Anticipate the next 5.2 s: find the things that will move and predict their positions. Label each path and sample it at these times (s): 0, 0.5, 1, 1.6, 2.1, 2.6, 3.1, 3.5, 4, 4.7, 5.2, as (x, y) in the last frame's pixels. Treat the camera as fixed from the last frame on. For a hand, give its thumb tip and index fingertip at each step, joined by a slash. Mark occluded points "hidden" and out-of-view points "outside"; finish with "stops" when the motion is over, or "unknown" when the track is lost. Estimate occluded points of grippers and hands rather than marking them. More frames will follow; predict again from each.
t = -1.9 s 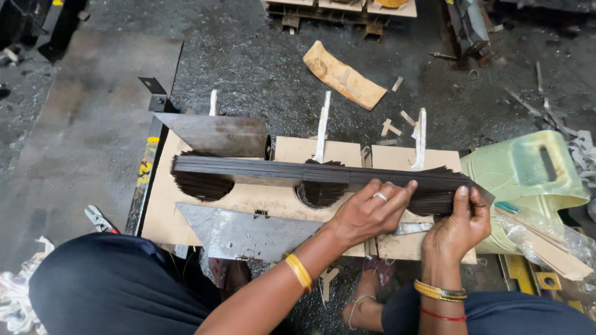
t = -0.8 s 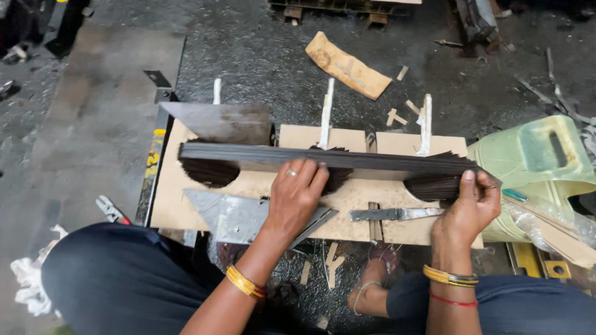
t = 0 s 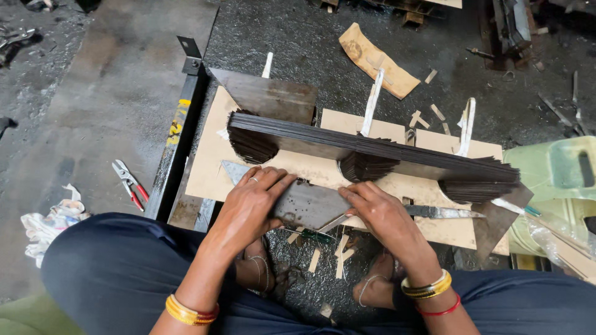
trapezoid steel lamination sheet: (296, 202) (312, 200) (476, 192) (550, 134) (523, 134) (518, 140) (526, 145) (563, 134) (555, 145) (517, 144) (491, 137)
left hand: (276, 226)/(293, 174) (279, 226)/(293, 167) (357, 198)/(392, 171) (418, 210)/(418, 164) (400, 203)/(421, 166) (396, 203)/(419, 168) (391, 217)/(409, 184) (407, 148)/(423, 125) (407, 160)/(427, 147) (398, 171)/(406, 156) (395, 175)/(402, 160)
right hand: (352, 213)/(340, 190) (361, 204)/(346, 178) (428, 196)/(427, 178) (505, 168)/(506, 159) (489, 163)/(490, 155) (486, 164)/(488, 155) (492, 168)/(487, 157) (497, 171)/(489, 159) (483, 177)/(467, 154) (467, 179)/(461, 170) (461, 191)/(454, 171)

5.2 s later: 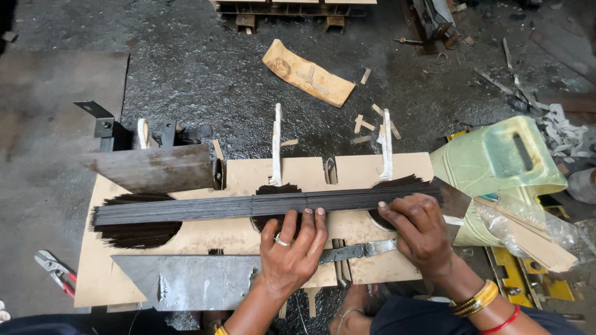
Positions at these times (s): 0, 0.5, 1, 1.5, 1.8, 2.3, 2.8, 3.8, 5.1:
trapezoid steel lamination sheet: (203, 281) (203, 281) (199, 288) (202, 290) (199, 289) (158, 279) outside (190, 291) (218, 278)
left hand: (317, 229)/(320, 210) (210, 287)/(207, 227) (197, 317)/(199, 248) (196, 319)/(198, 250) (195, 322)/(198, 250) outside/(126, 248) outside/(40, 241) (180, 325)/(184, 255) (200, 310)/(196, 247)
right hand: (400, 224)/(384, 206) (332, 268)/(318, 250) (281, 276)/(268, 251) (285, 274)/(268, 248) (284, 277)/(268, 252) (292, 266)/(291, 238) (284, 282)/(271, 256) (294, 268)/(286, 254) (307, 244)/(304, 235)

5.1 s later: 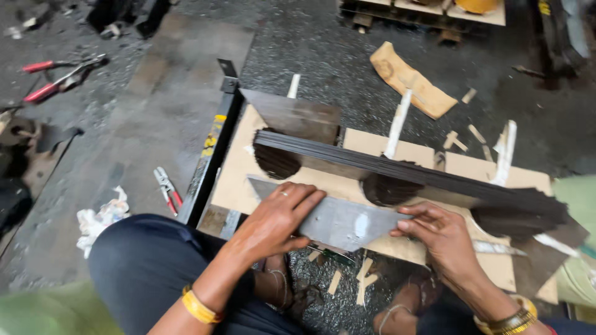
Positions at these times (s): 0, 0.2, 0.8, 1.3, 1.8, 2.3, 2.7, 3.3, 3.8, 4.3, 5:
trapezoid steel lamination sheet: (331, 221) (341, 220) (331, 226) (314, 135) (317, 155) (326, 154) (338, 152) (358, 172) (349, 168) stops
flat metal knife with taped handle: (484, 247) (484, 247) (456, 231) (568, 191) (499, 166) (490, 177) (488, 157) (412, 238) (475, 220) (464, 246) (412, 258)
left hand: (306, 243)/(323, 189) (313, 243)/(335, 190) (307, 229)/(327, 209) (303, 138)/(306, 117) (299, 155)/(302, 135) (313, 155)/(315, 136) (329, 153)/(331, 133) (348, 179)/(355, 158) (352, 185)/(363, 159) (354, 185)/(360, 165) (353, 182)/(364, 161)
right hand: (404, 224)/(401, 216) (417, 217)/(415, 210) (459, 249)/(445, 222) (505, 236)/(513, 226) (461, 227)/(473, 218) (453, 237)/(459, 227) (441, 221)/(448, 214) (421, 299)/(413, 281) (467, 269)/(459, 250) (507, 308)/(492, 282) (448, 304)/(431, 289)

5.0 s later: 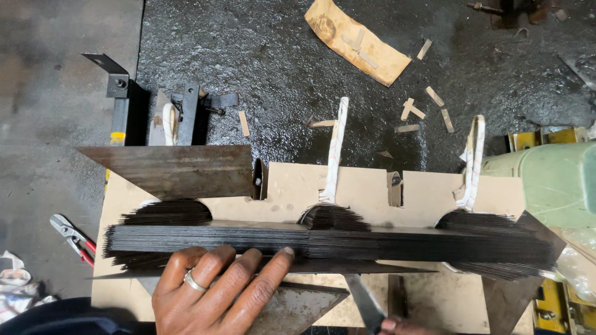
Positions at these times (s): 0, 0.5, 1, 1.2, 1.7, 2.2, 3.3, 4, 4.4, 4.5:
flat metal knife with taped handle: (371, 312) (449, 310) (444, 290) (456, 294) (453, 295) (453, 293) (452, 290) (370, 306) (357, 304) (361, 303)
left hand: (270, 284)/(283, 246) (273, 284)/(285, 245) (271, 297)/(285, 245) (274, 296)/(285, 247) (274, 294)/(286, 245) (277, 294)/(289, 247) (280, 290)/(291, 246) (270, 278)/(279, 242) (264, 275)/(275, 245) (263, 276)/(276, 244)
right hand: (415, 332)/(397, 311) (497, 327)/(470, 308) (487, 322)/(469, 293) (484, 318)/(459, 297) (493, 296)/(467, 284) (485, 314)/(456, 285) (478, 316)/(453, 295) outside/(360, 328) outside/(362, 332) outside

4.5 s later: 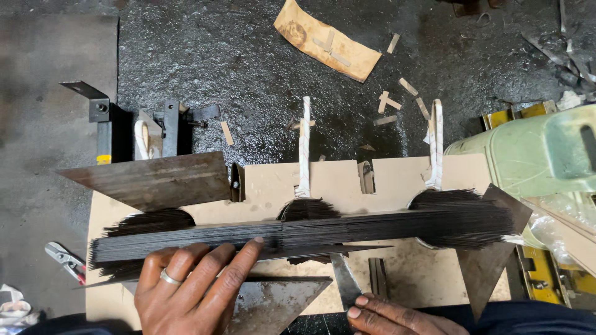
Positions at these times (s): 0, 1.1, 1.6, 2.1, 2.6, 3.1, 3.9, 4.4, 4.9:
trapezoid steel lamination sheet: (240, 260) (237, 262) (240, 259) (226, 259) (209, 254) (165, 285) (166, 284) (163, 268) (157, 257)
flat metal knife with taped handle: (349, 290) (355, 287) (364, 272) (382, 283) (361, 250) (368, 258) (246, 281) (226, 264) (220, 270)
left hand: (242, 270)/(251, 239) (253, 286)/(262, 239) (252, 280)/(264, 235) (245, 265)/(267, 235) (131, 279)/(138, 260) (110, 272)/(104, 266) (106, 265)/(103, 258) (103, 261)/(88, 245) (94, 259)/(74, 237)
right hand: outside/(360, 322) (382, 327)/(368, 305) (382, 299)/(378, 286) (403, 277)/(369, 238) (387, 252)/(362, 236) (366, 254)/(351, 237) (221, 284)/(214, 267) (198, 268)/(201, 258) (200, 272)/(201, 257)

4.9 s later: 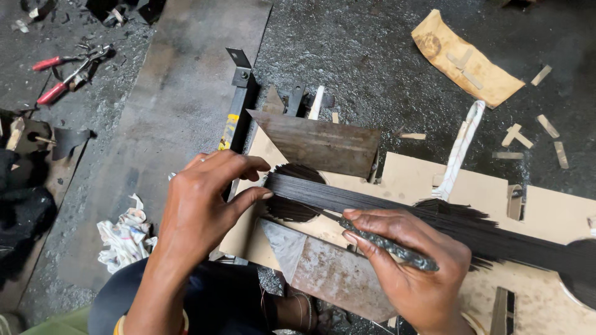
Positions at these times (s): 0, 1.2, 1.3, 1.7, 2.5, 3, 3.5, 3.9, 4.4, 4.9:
trapezoid steel lamination sheet: (335, 205) (343, 220) (343, 220) (339, 222) (351, 212) (343, 212) (331, 210) stops
flat metal knife with taped handle: (377, 239) (328, 221) (312, 254) (312, 235) (302, 259) (294, 263) (292, 263) (290, 261) (292, 264) (296, 267)
left hand: (267, 191)/(261, 167) (248, 199)/(240, 186) (257, 209)/(252, 192) (297, 224)/(294, 214) (282, 233)/(292, 226) (279, 233)/(292, 225) (275, 235)/(289, 225) (275, 233)/(289, 224) (278, 233)/(291, 226) (282, 234)/(291, 228)
right hand: (354, 234)/(363, 220) (312, 224)/(312, 205) (305, 235)/(299, 221) (347, 244)/(339, 214) (457, 245)/(451, 233) (437, 249)/(434, 231) (421, 242)/(413, 223) (414, 242)/(404, 221) (413, 243)/(404, 220) (325, 218)/(318, 194)

